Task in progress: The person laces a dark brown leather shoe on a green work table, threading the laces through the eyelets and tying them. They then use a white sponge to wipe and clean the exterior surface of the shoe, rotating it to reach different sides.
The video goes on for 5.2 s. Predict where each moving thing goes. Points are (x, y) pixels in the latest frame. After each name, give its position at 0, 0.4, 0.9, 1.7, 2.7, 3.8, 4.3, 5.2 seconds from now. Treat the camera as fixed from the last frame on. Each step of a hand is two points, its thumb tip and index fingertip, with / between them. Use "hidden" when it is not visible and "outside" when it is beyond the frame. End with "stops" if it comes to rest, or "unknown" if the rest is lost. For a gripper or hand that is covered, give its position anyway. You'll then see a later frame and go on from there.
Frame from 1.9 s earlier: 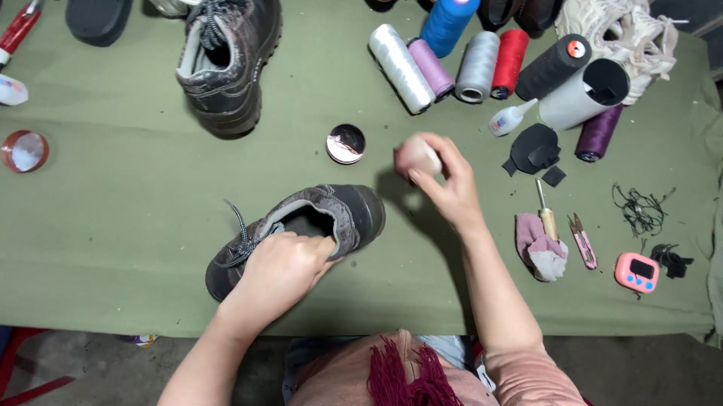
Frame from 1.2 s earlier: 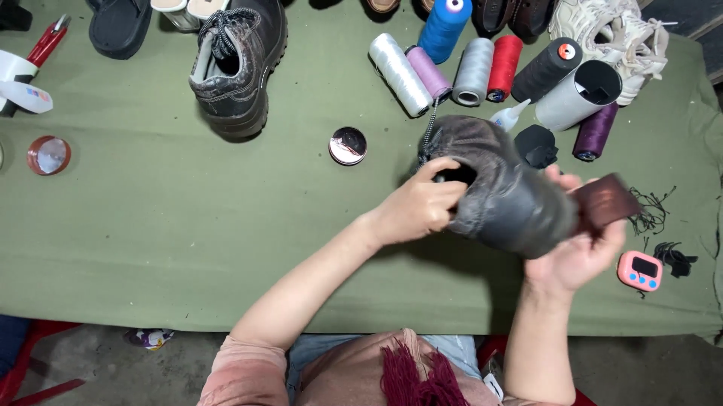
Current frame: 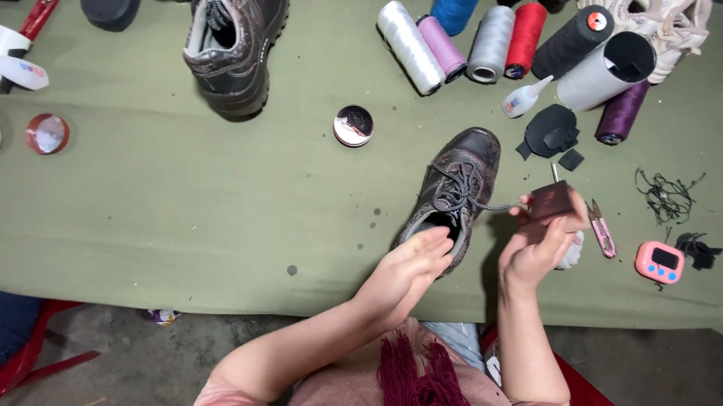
dark brown leather shoe: (451, 201) (445, 197) (445, 197) (442, 199) (453, 200) (431, 211) (437, 201) (443, 196)
white sponge stained with polish: (556, 204) (499, 173) (498, 178) (495, 183) (545, 180) (410, 123) (436, 78) (520, 126)
left hand: (445, 260)/(447, 231) (481, 178)/(468, 186) (475, 186)/(466, 191) (474, 179)/(464, 188) (407, 171)/(462, 183) (427, 162)/(447, 197) (418, 188)/(447, 193) (426, 160)/(442, 197)
right hand: (564, 218)/(570, 193) (507, 185)/(510, 167) (501, 184)/(511, 169) (489, 190)/(510, 176) (532, 186)/(576, 168) (408, 138)/(400, 107) (421, 97)/(432, 59) (504, 133)/(528, 107)

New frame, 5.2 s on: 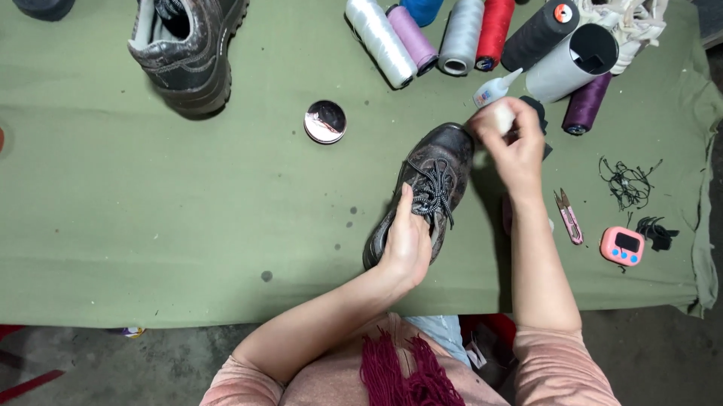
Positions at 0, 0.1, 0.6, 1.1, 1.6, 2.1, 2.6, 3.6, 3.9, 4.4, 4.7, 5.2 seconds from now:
dark brown leather shoe: (421, 196) (420, 198) (401, 199) (396, 214) (396, 223) (399, 223) (400, 221) (399, 223) (397, 225) (398, 228) (392, 235) (394, 230)
white sponge stained with polish: (494, 121) (467, 137) (565, 160) (466, 215) (494, 189) (456, 206) (413, 225) (432, 216) (436, 210) (469, 198) (430, 151) (334, 109)
left hand: (403, 160)/(420, 195) (404, 161)/(420, 196) (428, 225)/(425, 260) (422, 252)/(421, 261) (427, 264)/(419, 273) (425, 266)/(419, 268) (421, 266)/(412, 274) (418, 265)/(413, 266) (418, 265)/(409, 265) (414, 291)/(399, 272) (361, 307)/(354, 288) (373, 291)/(348, 231)
right hand: (479, 128)/(502, 101) (455, 147)/(473, 116) (547, 167)/(584, 146) (456, 223)/(474, 199) (477, 192)/(500, 175) (438, 212)/(464, 190) (397, 232)/(411, 211) (408, 220)/(435, 198) (420, 214)/(442, 192) (455, 206)/(484, 181) (430, 169)/(433, 128) (341, 117)/(327, 93)

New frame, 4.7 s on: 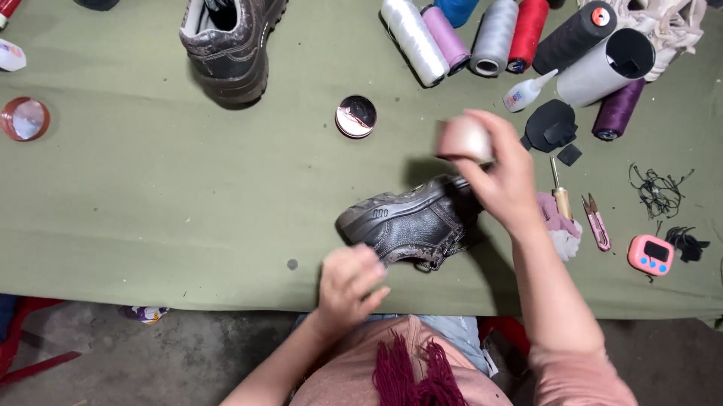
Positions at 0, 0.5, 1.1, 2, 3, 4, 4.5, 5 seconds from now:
dark brown leather shoe: (420, 222) (422, 218) (422, 217) (427, 216) (429, 216) (428, 215) (424, 187) (434, 183)
white sponge stained with polish: (463, 140) (364, 100) (457, 200) (447, 218) (488, 226) (490, 231) (546, 237) (482, 221)
left hand: (386, 291)/(381, 272) (396, 279)/(376, 217) (397, 272)/(371, 218) (395, 278)/(343, 213) (395, 276)/(346, 211) (396, 275)/(349, 210) (393, 246)/(362, 191) (410, 223)/(384, 209)
right hand: (461, 158)/(468, 116) (370, 109)/(359, 85) (449, 210)/(467, 186) (433, 223)/(457, 200) (470, 229)/(497, 216) (476, 232)/(500, 220) (538, 240)/(571, 228) (488, 227)/(481, 214)

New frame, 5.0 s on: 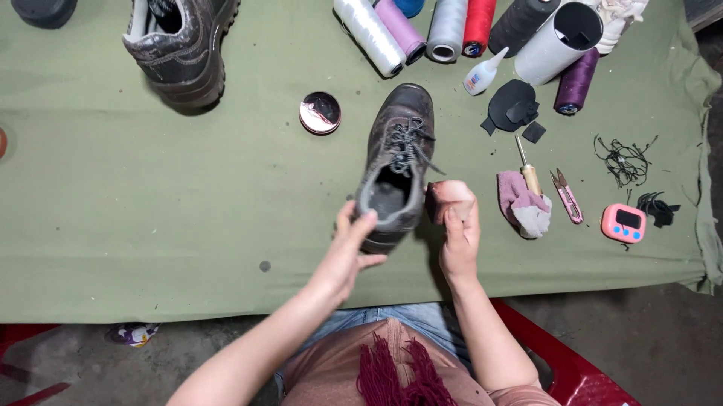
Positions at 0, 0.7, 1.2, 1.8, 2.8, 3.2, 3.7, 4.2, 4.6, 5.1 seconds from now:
dark brown leather shoe: (396, 167) (413, 171) (415, 168) (417, 160) (412, 162) (410, 166) (410, 167) (390, 166) stops
white sponge stained with polish: (448, 201) (475, 202) (474, 181) (482, 150) (439, 78) (425, 96) (447, 112) (446, 144) (425, 161) (414, 171)
left hand: (375, 208)/(354, 200) (412, 200)/(409, 193) (433, 167)/(421, 172) (426, 194)/(448, 107) (423, 180)/(438, 163) (424, 179)/(437, 163) (414, 167)/(432, 159) (360, 172)/(377, 157) stops
right hand: (454, 206)/(447, 194) (477, 211)/(477, 193) (471, 189)/(484, 170) (471, 155)/(497, 135) (426, 93)/(447, 60) (416, 109)/(431, 80) (437, 121)/(457, 95) (437, 151)/(460, 127) (409, 171)/(426, 148) (408, 184)/(410, 155)

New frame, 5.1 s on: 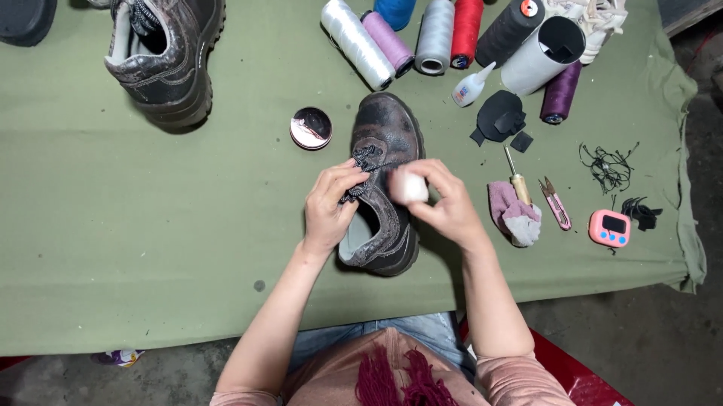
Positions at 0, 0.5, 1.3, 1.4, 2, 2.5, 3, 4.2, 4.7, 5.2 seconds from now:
dark brown leather shoe: (383, 185) (382, 186) (377, 186) (374, 185) (372, 184) (402, 182) stops
white sponge stained with polish: (408, 187) (402, 178) (387, 183) (398, 204) (401, 222) (446, 245) (451, 253) (341, 267) (351, 254) (379, 267)
left hand: (352, 194)/(368, 176) (351, 195)/(366, 176) (348, 192)/(356, 178) (345, 191)/(352, 176) (347, 188)/(347, 177) (395, 187)/(422, 170) (389, 249)/(371, 189) (343, 283)/(321, 265) (349, 271)/(344, 241) (387, 277)/(383, 257)
right hand: (403, 201)/(404, 172) (401, 191)/(393, 164) (382, 199)/(378, 168) (398, 215)/(385, 191) (394, 237)/(390, 206) (434, 265)/(442, 230) (443, 261)/(459, 243) (369, 308)/(384, 269) (394, 247)/(408, 232) (421, 261)/(426, 245)

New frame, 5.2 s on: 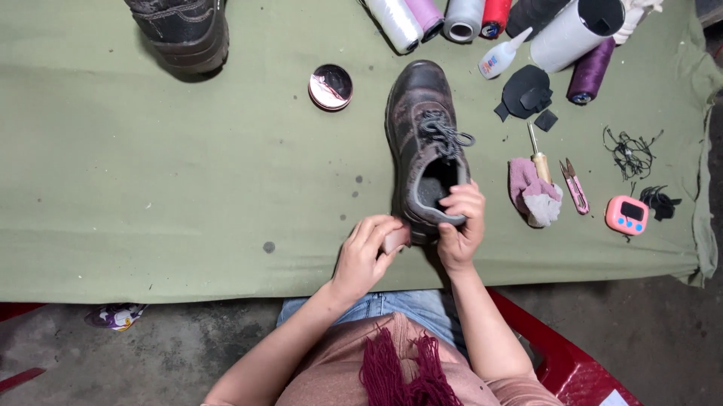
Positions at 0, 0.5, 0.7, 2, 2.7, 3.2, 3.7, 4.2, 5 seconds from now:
dark brown leather shoe: (428, 150) (464, 149) (464, 147) (465, 151) (455, 150) (447, 149) (443, 151) (431, 149) (435, 146)
white sponge stained with polish: (394, 236) (415, 181) (439, 189) (432, 50) (429, 121) (433, 158) (408, 194) (380, 189) (416, 171)
left hand: (401, 246)/(400, 224) (425, 186)/(424, 164) (444, 196)/(442, 168) (440, 67)/(430, 26) (434, 136)/(437, 102) (438, 167)/(451, 147) (422, 204)/(423, 189) (392, 196)/(391, 184) (403, 177)/(409, 147)
right hand: (443, 228)/(447, 214) (514, 232)/(496, 221) (514, 233)/(496, 221) (510, 235)/(495, 220) (489, 239)/(482, 218) (478, 238)/(472, 215) (473, 240)/(470, 214) (433, 228)/(439, 206) (419, 220)/(446, 170)

